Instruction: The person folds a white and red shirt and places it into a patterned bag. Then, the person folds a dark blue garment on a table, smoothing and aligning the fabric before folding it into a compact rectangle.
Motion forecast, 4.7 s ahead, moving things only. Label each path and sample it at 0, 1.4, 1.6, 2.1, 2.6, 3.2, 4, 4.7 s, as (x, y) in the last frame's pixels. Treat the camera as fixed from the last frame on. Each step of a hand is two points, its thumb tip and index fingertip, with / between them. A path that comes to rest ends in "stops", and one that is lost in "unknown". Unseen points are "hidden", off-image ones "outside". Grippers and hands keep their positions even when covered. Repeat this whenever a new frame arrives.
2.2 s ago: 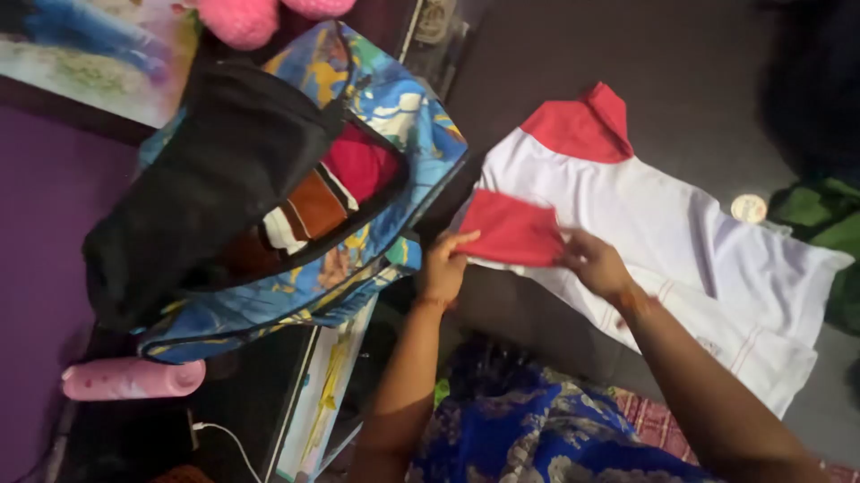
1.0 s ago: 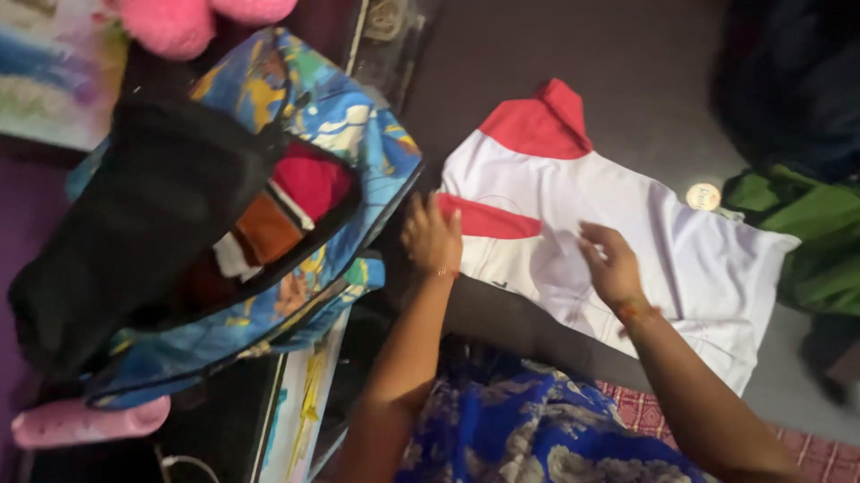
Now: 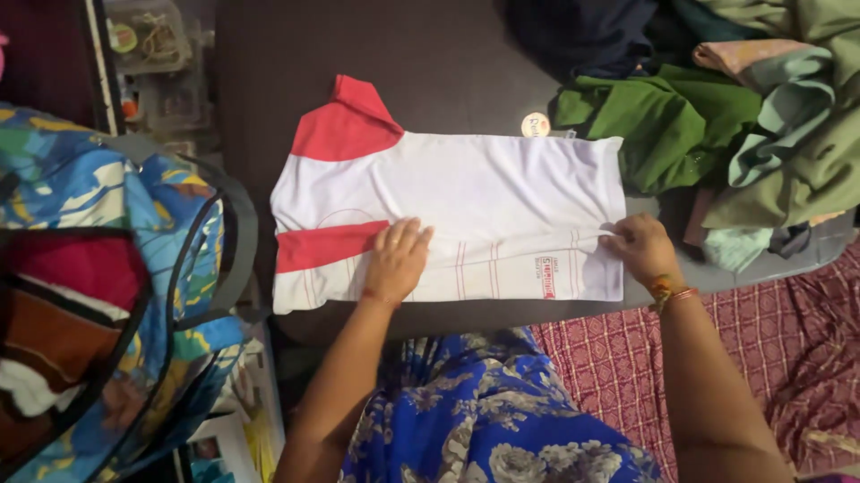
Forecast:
white and red shirt: (450, 215) (453, 209) (455, 210) (456, 208) (457, 203) (454, 208) (453, 209) (438, 199)
left hand: (423, 247)/(427, 231) (468, 279)/(457, 233) (469, 279)/(458, 234) (468, 277)/(459, 231) (465, 278)/(460, 231) (467, 278)/(462, 233) (466, 277)/(460, 232) (434, 249)/(425, 217)
right hand: (605, 239)/(616, 232) (633, 229)/(649, 218) (623, 234)/(638, 246) (639, 287)/(652, 285) (470, 278)/(477, 235) (609, 228)/(631, 220) (555, 227)/(589, 192) (459, 185)/(458, 151)

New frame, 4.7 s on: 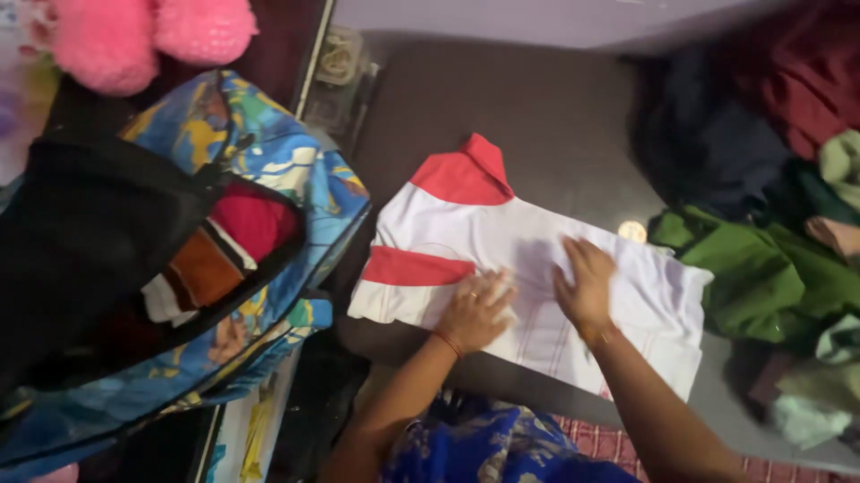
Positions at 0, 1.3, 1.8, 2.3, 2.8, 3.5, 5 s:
white and red shirt: (531, 275) (492, 262) (511, 259) (528, 288) (539, 279) (547, 322) (533, 308)
left hand: (509, 318)/(512, 286) (440, 256)/(429, 221) (440, 256)/(430, 220) (444, 226)/(448, 204) (452, 173)/(457, 165) (407, 312)/(413, 307) (466, 273)/(459, 236)
right hand: (554, 269)/(565, 240) (462, 192)/(442, 182) (449, 230)/(447, 192) (669, 269)/(664, 257) (690, 281)/(696, 270) (678, 410)/(677, 400) (706, 345)/(715, 349)

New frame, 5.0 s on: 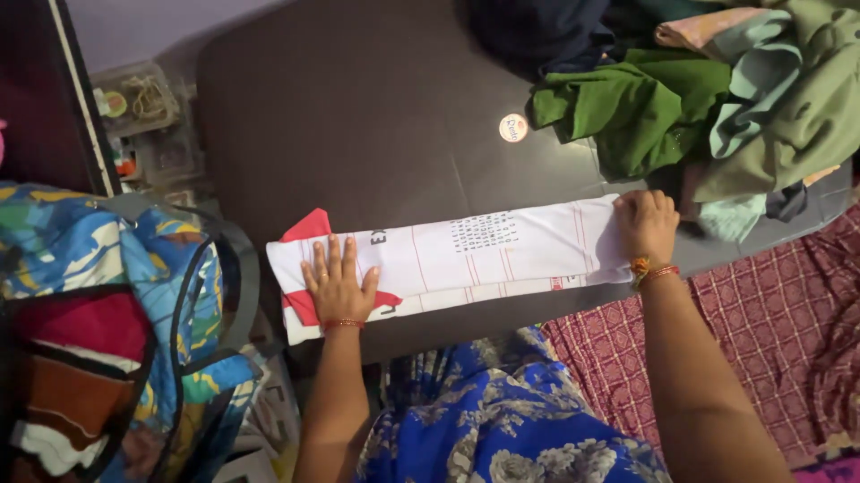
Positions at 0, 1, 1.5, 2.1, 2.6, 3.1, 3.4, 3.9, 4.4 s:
white and red shirt: (454, 262) (454, 257) (456, 255) (436, 262) (479, 252) (431, 266) (423, 272) stops
left hand: (376, 269)/(348, 238) (377, 265)/(351, 233) (381, 262)/(366, 230) (467, 279)/(461, 241) (502, 267)/(496, 230) (443, 238)/(465, 239) (463, 249)/(459, 237) (474, 268)/(469, 231) (482, 280)/(462, 237)
right hand: (617, 203)/(625, 202) (473, 271)/(487, 227) (513, 247)/(537, 208) (576, 231)/(619, 215) (632, 220)/(661, 217) (467, 270)/(477, 240) (494, 251)/(496, 227) (486, 264)/(501, 220) (484, 266)/(499, 221)

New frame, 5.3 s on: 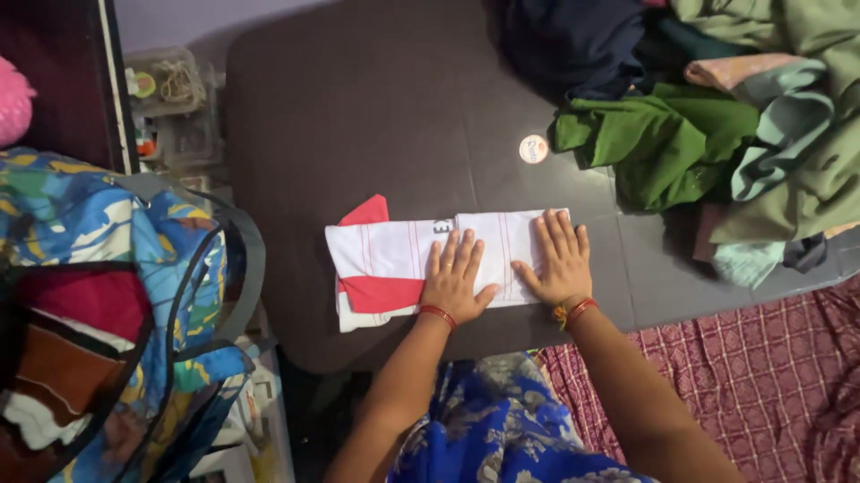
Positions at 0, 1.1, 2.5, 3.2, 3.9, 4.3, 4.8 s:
white and red shirt: (450, 266) (452, 263) (458, 253) (488, 249) (443, 262) stops
left hand: (495, 288)/(477, 242) (498, 287)/(478, 239) (501, 276)/(477, 231) (422, 274)/(427, 260) (417, 269)/(400, 247) (457, 280)/(432, 227) (461, 286)/(437, 233)
right hand: (515, 264)/(542, 219) (522, 259)/(551, 220) (550, 251)/(568, 243) (536, 245)/(554, 235) (447, 270)/(449, 228) (450, 262)/(452, 223) (449, 265)/(455, 221)

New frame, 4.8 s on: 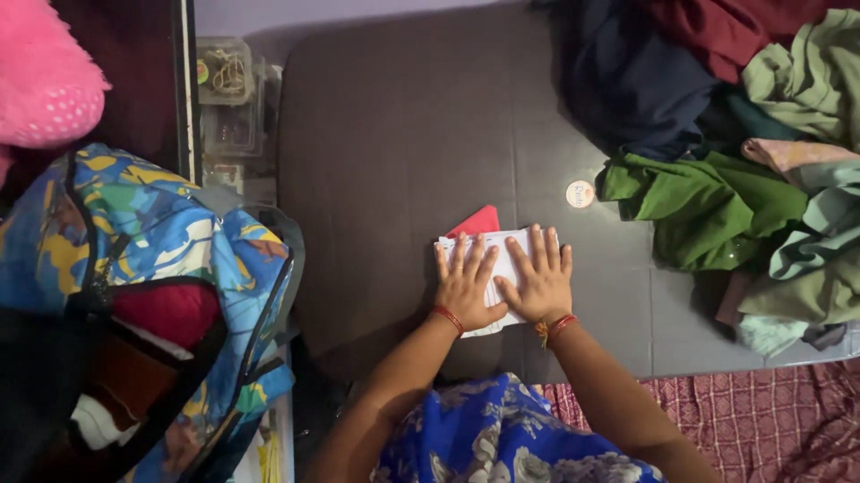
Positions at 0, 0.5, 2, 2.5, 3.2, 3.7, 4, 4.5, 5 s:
white and red shirt: (494, 275) (499, 283) (401, 375) (383, 370) (231, 375) (114, 392) (146, 340) (180, 279) (175, 280)
blue patterned duffel bag with black flap: (134, 329) (134, 329) (134, 329) (134, 329) (34, 346) (59, 402) (40, 399) (94, 327) (107, 325)
left hand: (504, 303)/(493, 246) (508, 320)/(496, 253) (275, 344)/(349, 345) (282, 358)/(285, 345) outside (34, 364)/outside (77, 342)/outside (143, 234)/(119, 177) (176, 185)/(166, 137)
right hand: (497, 279)/(512, 238) (501, 285)/(524, 241) (466, 321)/(436, 290) (315, 264)/(294, 246) (175, 264)/(156, 256) (77, 337)/(59, 326) (144, 267)/(138, 256) (164, 260)/(141, 203) (176, 355)/(112, 294)

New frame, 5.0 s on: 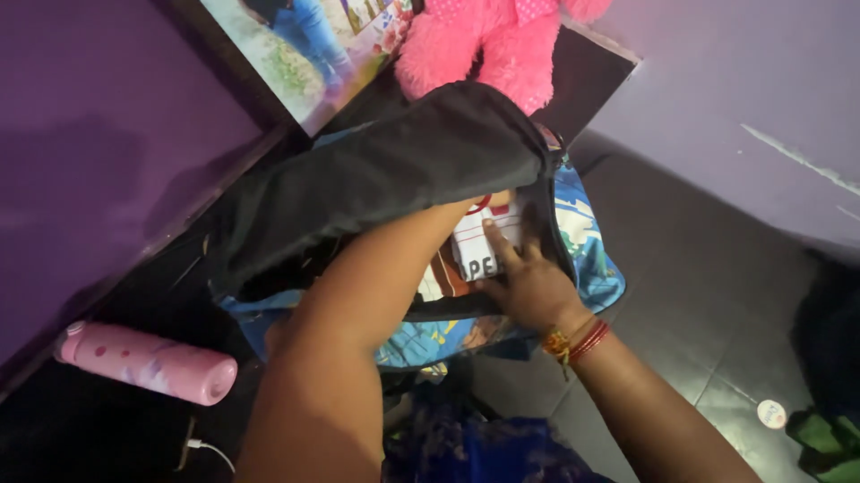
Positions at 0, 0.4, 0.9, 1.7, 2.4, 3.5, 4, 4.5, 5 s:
white and red shirt: (489, 241) (488, 238) (459, 222) stops
blue patterned duffel bag with black flap: (417, 235) (412, 233) (555, 305) stops
dark blue garment: (830, 329) (830, 329) (830, 329) (830, 329) (830, 329) (815, 378) (662, 324) (658, 328) outside
left hand: (528, 193)/(544, 166) (540, 208)/(546, 179) (554, 254)/(552, 205) (654, 432)/(691, 385) outside/(747, 464) outside/(706, 409) (678, 471)/(673, 403) (666, 450)/(663, 398) (839, 482)/(778, 398)
right hand: (478, 285)/(491, 218) (483, 276)/(484, 216) (530, 294)/(521, 266) (671, 439)/(698, 394) outside (772, 387)/(783, 378) (723, 347)/(755, 324) (752, 359)/(754, 346) outside

